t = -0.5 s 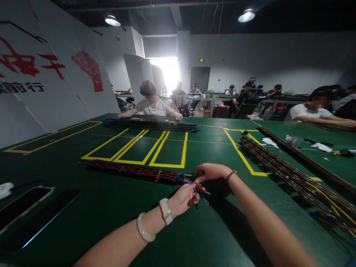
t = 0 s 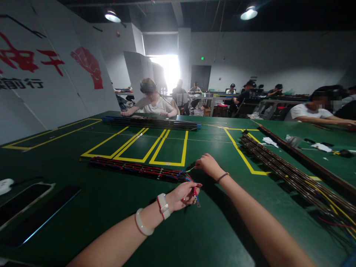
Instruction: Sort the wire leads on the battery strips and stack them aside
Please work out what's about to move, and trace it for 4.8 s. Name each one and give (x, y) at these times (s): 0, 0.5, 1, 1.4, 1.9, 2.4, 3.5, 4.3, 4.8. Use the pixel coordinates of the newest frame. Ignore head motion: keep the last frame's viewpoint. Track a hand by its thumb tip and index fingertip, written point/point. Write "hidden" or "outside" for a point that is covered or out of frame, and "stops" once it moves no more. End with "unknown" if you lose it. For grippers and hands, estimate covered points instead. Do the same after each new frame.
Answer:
left hand: (198, 184)/(201, 187) (195, 180)/(200, 187) (196, 185)/(199, 188) (197, 186)/(201, 188) (196, 183)/(197, 190) (194, 189)/(189, 199) (195, 188)/(197, 193) (199, 191)/(195, 193) (196, 193)/(197, 194)
right hand: (195, 168)/(197, 167) (205, 184)/(198, 179) (184, 164)/(186, 168) (178, 169)/(179, 170) (200, 180)/(192, 175) (202, 179)/(191, 176) (204, 182)/(200, 174) (195, 193)/(198, 190) (203, 175)/(203, 177)

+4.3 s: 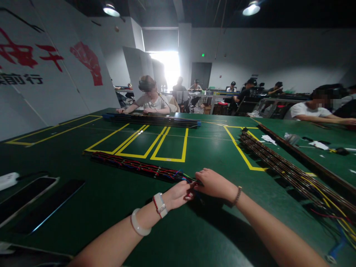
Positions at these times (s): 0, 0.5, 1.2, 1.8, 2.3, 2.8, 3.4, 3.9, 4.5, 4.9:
left hand: (199, 185)/(195, 187) (196, 186)/(197, 188) (196, 187)/(197, 189) (195, 184)/(197, 191) (196, 185)/(197, 192) (196, 184)/(197, 193) (194, 187)/(186, 200) (194, 184)/(189, 197) (194, 185)/(196, 195) (194, 185)/(198, 190)
right hand: (195, 186)/(198, 184) (202, 171)/(203, 172) (204, 172)/(204, 170) (198, 197)/(194, 190) (181, 159)/(183, 165) (188, 163)/(184, 164) (208, 174)/(202, 171) (200, 170)/(195, 163) (200, 165)/(196, 156) (202, 183)/(199, 174)

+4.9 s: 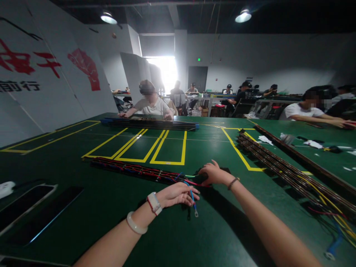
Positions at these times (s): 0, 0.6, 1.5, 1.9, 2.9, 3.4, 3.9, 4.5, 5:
left hand: (195, 188)/(199, 193) (198, 191)/(200, 190) (199, 187)/(195, 192) (194, 186)/(197, 190) (192, 185)/(195, 190) (193, 186)/(193, 189) (196, 187)/(196, 193) (191, 191)/(183, 202) (192, 182)/(187, 190)
right hand: (203, 186)/(199, 176) (197, 188)/(200, 187) (195, 189)/(199, 185) (199, 172)/(201, 172) (196, 189)/(192, 187) (174, 169)/(175, 171) (188, 178)/(188, 176) (194, 186)/(191, 185) (196, 184)/(193, 183)

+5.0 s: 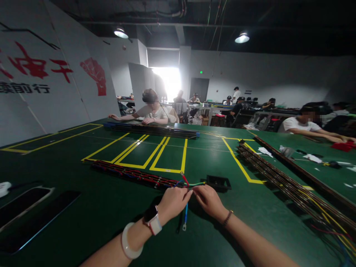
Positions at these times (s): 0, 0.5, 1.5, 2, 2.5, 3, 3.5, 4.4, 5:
battery strip with red wires and black socket: (146, 177) (147, 177) (147, 177) (147, 177) (147, 177) (147, 176) (147, 177) (156, 166) (178, 149)
left hand: (192, 191)/(186, 199) (188, 198)/(188, 197) (189, 198)/(189, 197) unknown
right hand: (196, 193)/(193, 193) (188, 193)/(180, 187) (172, 232)/(162, 220) (177, 208)/(169, 197) (187, 204)/(187, 180) (196, 193)/(188, 189) (194, 196)/(190, 187) (188, 169)/(194, 167) (203, 153)/(207, 152)

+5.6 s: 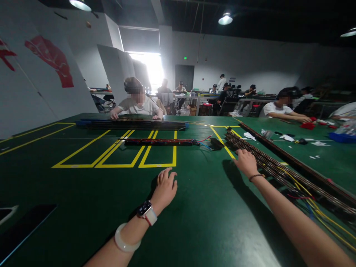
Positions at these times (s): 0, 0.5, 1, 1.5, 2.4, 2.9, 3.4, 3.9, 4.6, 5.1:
battery strip with yellow wires: (257, 162) (257, 162) (258, 162) (262, 167) (206, 167) (144, 179) (136, 175) (137, 176) (139, 177) (136, 177)
left hand: (176, 182)/(178, 177) (177, 183)/(179, 179) (177, 184)/(180, 181) (178, 184)/(180, 181) (190, 201)/(198, 196) (198, 227)/(205, 228) (195, 218)/(200, 215) (185, 185)/(186, 191) (185, 184)/(187, 186) (186, 184)/(184, 190)
right hand: (234, 159)/(237, 155) (260, 167)/(268, 167) (262, 168)/(268, 168) (260, 172)/(269, 175) (210, 171)/(215, 168) (145, 182)/(154, 174) (166, 170)/(164, 165) (195, 184)/(194, 176) (196, 182)/(192, 183) (187, 195)/(185, 194)

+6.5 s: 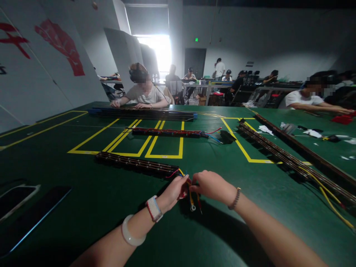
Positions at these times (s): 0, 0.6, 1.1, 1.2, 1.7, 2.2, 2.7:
right hand: (192, 187)/(196, 186) (198, 165)/(200, 167) (195, 182)/(191, 186) (195, 184)/(191, 188) (184, 160)/(183, 160) (163, 169)/(163, 166) (199, 171)/(196, 169)

